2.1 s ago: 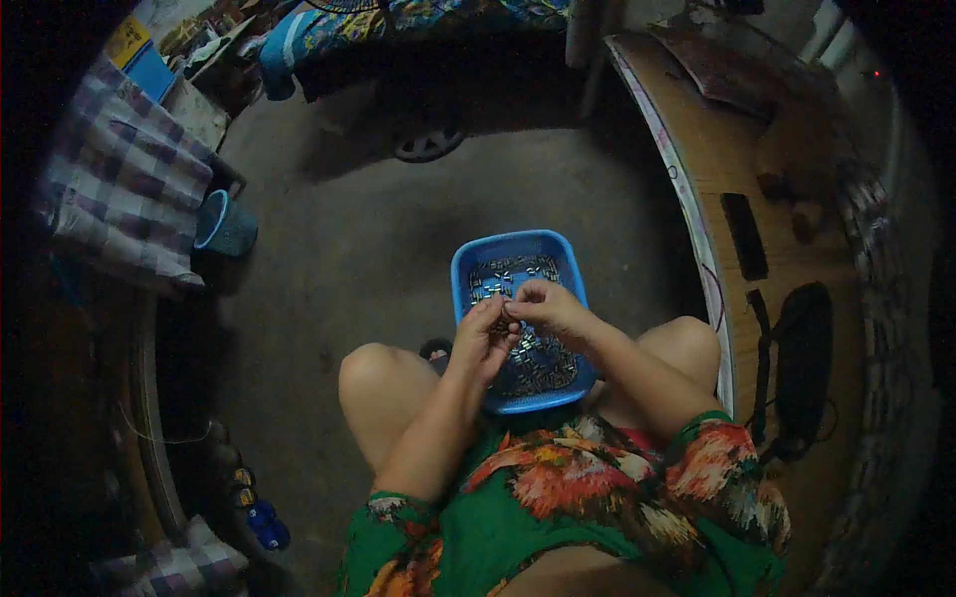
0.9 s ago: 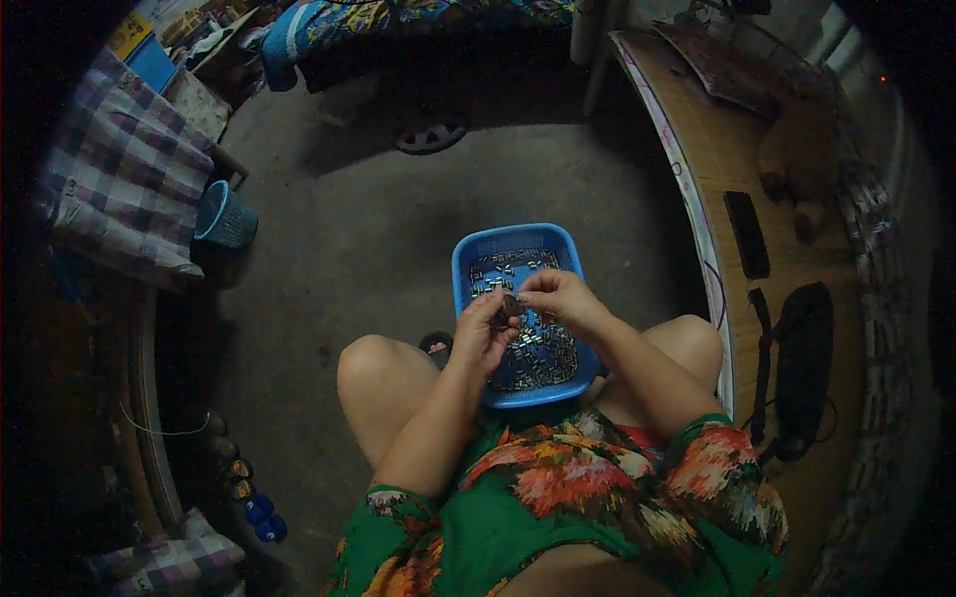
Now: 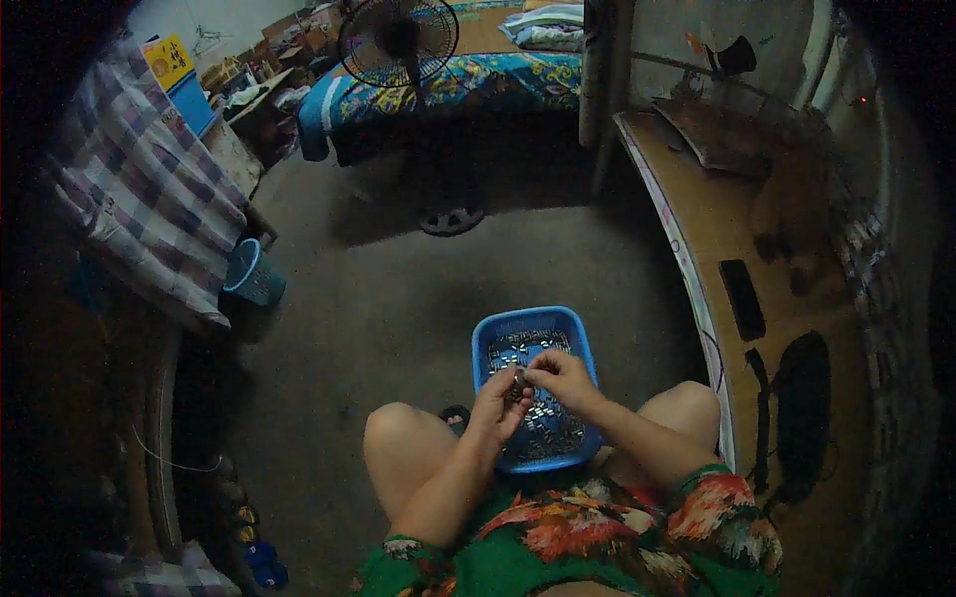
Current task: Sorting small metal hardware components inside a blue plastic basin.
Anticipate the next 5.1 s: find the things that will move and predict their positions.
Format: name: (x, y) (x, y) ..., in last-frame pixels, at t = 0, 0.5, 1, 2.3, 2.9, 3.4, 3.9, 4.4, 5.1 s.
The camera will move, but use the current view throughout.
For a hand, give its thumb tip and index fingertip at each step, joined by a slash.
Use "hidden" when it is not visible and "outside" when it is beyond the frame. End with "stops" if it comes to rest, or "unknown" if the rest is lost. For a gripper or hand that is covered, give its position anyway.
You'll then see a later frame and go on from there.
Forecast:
right hand: (529, 374)/(531, 372) (530, 368)/(536, 368) (532, 370)/(537, 370) (528, 372)/(534, 370) (532, 373)/(532, 369) (531, 376)/(535, 372) (529, 376)/(534, 372) (545, 356)/(542, 358) (534, 373)/(535, 372)

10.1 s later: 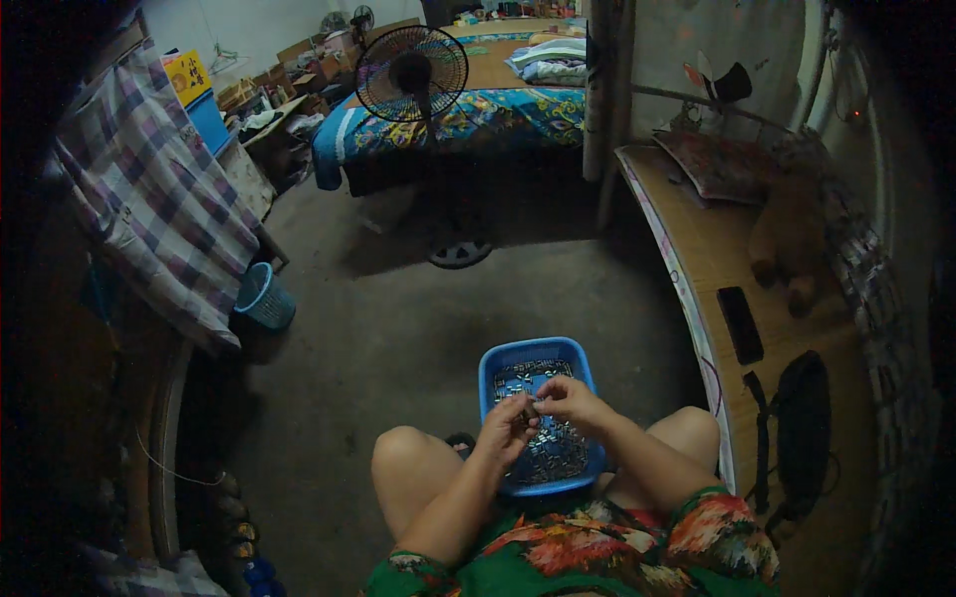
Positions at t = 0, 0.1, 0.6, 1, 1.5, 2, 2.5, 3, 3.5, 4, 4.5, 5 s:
right hand: (540, 403)/(540, 394) (545, 397)/(543, 392) (550, 391)/(544, 390) (543, 396)/(540, 397) (536, 404)/(538, 402) (533, 403)/(536, 401) (533, 408)/(533, 402) (557, 379)/(551, 374) (550, 397)/(543, 392) (549, 390)/(545, 391) (549, 402)/(544, 398) (554, 390)/(549, 395)

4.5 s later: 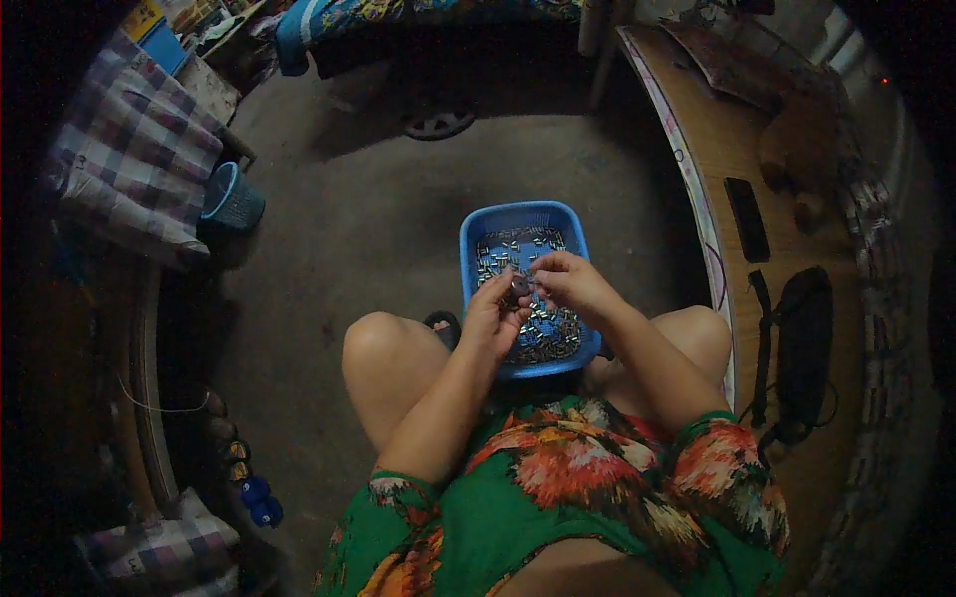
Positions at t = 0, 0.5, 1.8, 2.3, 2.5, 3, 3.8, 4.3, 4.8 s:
round gray metal cylinder with center hole: (518, 285) (515, 286) (498, 276) (503, 280) (509, 274) (515, 279) (514, 274) stops
left hand: (504, 271)/(517, 278) (499, 272)/(510, 277) (482, 262)/(489, 260) (490, 265)/(499, 265) (495, 266)/(507, 266) (503, 266)/(514, 271) (499, 263)/(506, 268) (497, 264)/(502, 266) (492, 262)/(499, 265)

